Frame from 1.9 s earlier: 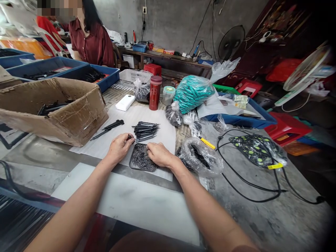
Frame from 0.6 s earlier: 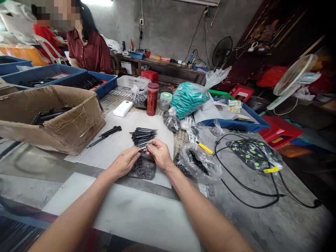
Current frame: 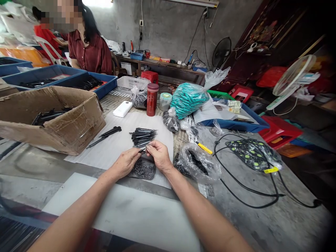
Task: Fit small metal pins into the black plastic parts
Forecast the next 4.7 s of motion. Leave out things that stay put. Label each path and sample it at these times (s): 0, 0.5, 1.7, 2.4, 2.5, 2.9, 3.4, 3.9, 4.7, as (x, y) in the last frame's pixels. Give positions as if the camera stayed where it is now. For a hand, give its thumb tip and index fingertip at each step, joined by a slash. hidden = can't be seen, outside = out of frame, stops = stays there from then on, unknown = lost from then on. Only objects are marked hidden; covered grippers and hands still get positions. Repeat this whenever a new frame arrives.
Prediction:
black plastic stick part: (142, 149) (142, 151) (146, 135) hidden hidden hidden hidden hidden hidden
black plastic stick part: (97, 142) (97, 142) (97, 142) (103, 146) (104, 146) (108, 149) (112, 159) (113, 152) (142, 150)
left hand: (140, 154)/(140, 159) (139, 154)/(138, 160) (144, 133)/(146, 134) (109, 138)/(110, 139) (99, 142)/(101, 143) (109, 150)/(111, 147) (110, 158)/(116, 159) (114, 153)/(116, 153) (138, 153)/(143, 153)
right hand: (147, 146)/(148, 148) (145, 148)/(146, 150) (157, 140)/(156, 147) (156, 142)/(154, 149) (156, 142)/(154, 149) (155, 143)/(154, 150) (149, 154)/(146, 157) (150, 158)/(148, 161) (148, 151)/(145, 149)

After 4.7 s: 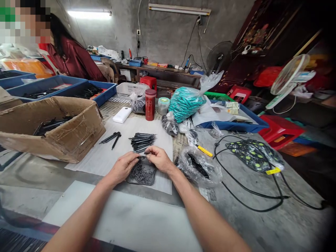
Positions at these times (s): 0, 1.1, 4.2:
left hand: (138, 159)/(142, 159) (139, 160)/(142, 162) (124, 144)/(122, 140)
right hand: (147, 156)/(145, 154) (146, 156)/(147, 159) (153, 147)/(152, 152)

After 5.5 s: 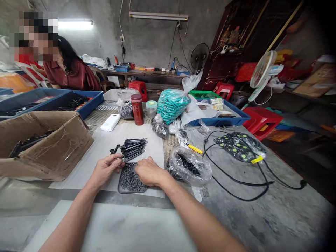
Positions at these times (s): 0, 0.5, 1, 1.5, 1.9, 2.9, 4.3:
black plastic stick part: (120, 160) (124, 158) (132, 159) (132, 162) (132, 164) (130, 152) hidden
left hand: (124, 160)/(123, 158) (123, 162)/(125, 162) (127, 164)/(131, 163) (126, 164)/(130, 164) (126, 165)/(130, 167) (127, 151)/(127, 150) (105, 155)/(108, 156)
right hand: (142, 174)/(139, 176) (141, 163)/(135, 164) (139, 158)/(138, 155) (139, 161)/(138, 157) (138, 165)/(136, 160) (147, 151)/(145, 152) (136, 174)/(136, 178)

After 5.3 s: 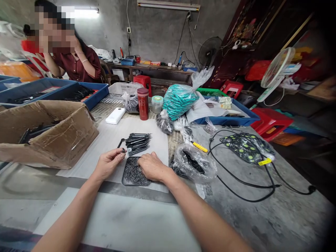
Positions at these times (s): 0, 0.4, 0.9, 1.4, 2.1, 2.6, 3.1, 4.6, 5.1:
black plastic stick part: (122, 153) (124, 154) (134, 156) (135, 156) (136, 158) (136, 157) (135, 148) hidden hidden
black plastic stick part: (121, 143) (121, 143) (121, 143) (121, 143) (121, 143) (121, 143) (121, 143) (110, 146) (109, 147)
left hand: (126, 155)/(126, 153) (126, 156)/(127, 156) (131, 159)/(134, 158) (133, 161)/(136, 162) (134, 162)/(137, 163) (133, 160)/(136, 162) (132, 152)/(135, 150) (113, 146)/(112, 148) (118, 147)/(117, 145)
right hand: (143, 166)/(141, 167) (142, 159)/(139, 161) (142, 152)/(143, 151) (140, 152)/(142, 154) (140, 154)/(142, 158) (142, 153)/(143, 156) (150, 146)/(149, 150) (141, 163)/(139, 164) (141, 167)/(141, 170)

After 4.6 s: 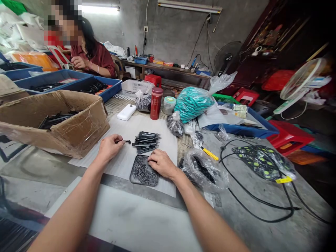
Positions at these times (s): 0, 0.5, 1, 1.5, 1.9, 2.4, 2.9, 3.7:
black plastic stick part: (124, 141) (124, 142) (127, 145) (146, 151) (150, 153) (149, 154) stops
left hand: (124, 141)/(122, 143) (128, 142)/(127, 141) (130, 140)/(128, 142) (144, 153)/(146, 155) (145, 154)/(147, 157) (145, 156)/(147, 158) (145, 157)/(147, 160) (146, 157)/(147, 161)
right hand: (150, 162)/(147, 163) (149, 166)/(148, 169) (150, 160)/(147, 161) (154, 153)/(151, 151) (153, 156)/(151, 152) (152, 159)/(151, 155) (152, 161)/(151, 156) (150, 160)/(150, 153)

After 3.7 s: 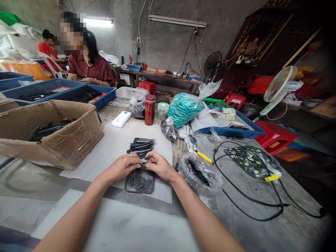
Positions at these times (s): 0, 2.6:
left hand: (141, 164)/(143, 168) (58, 137)/(62, 130)
right hand: (146, 166)/(145, 160) (152, 158)/(151, 158)

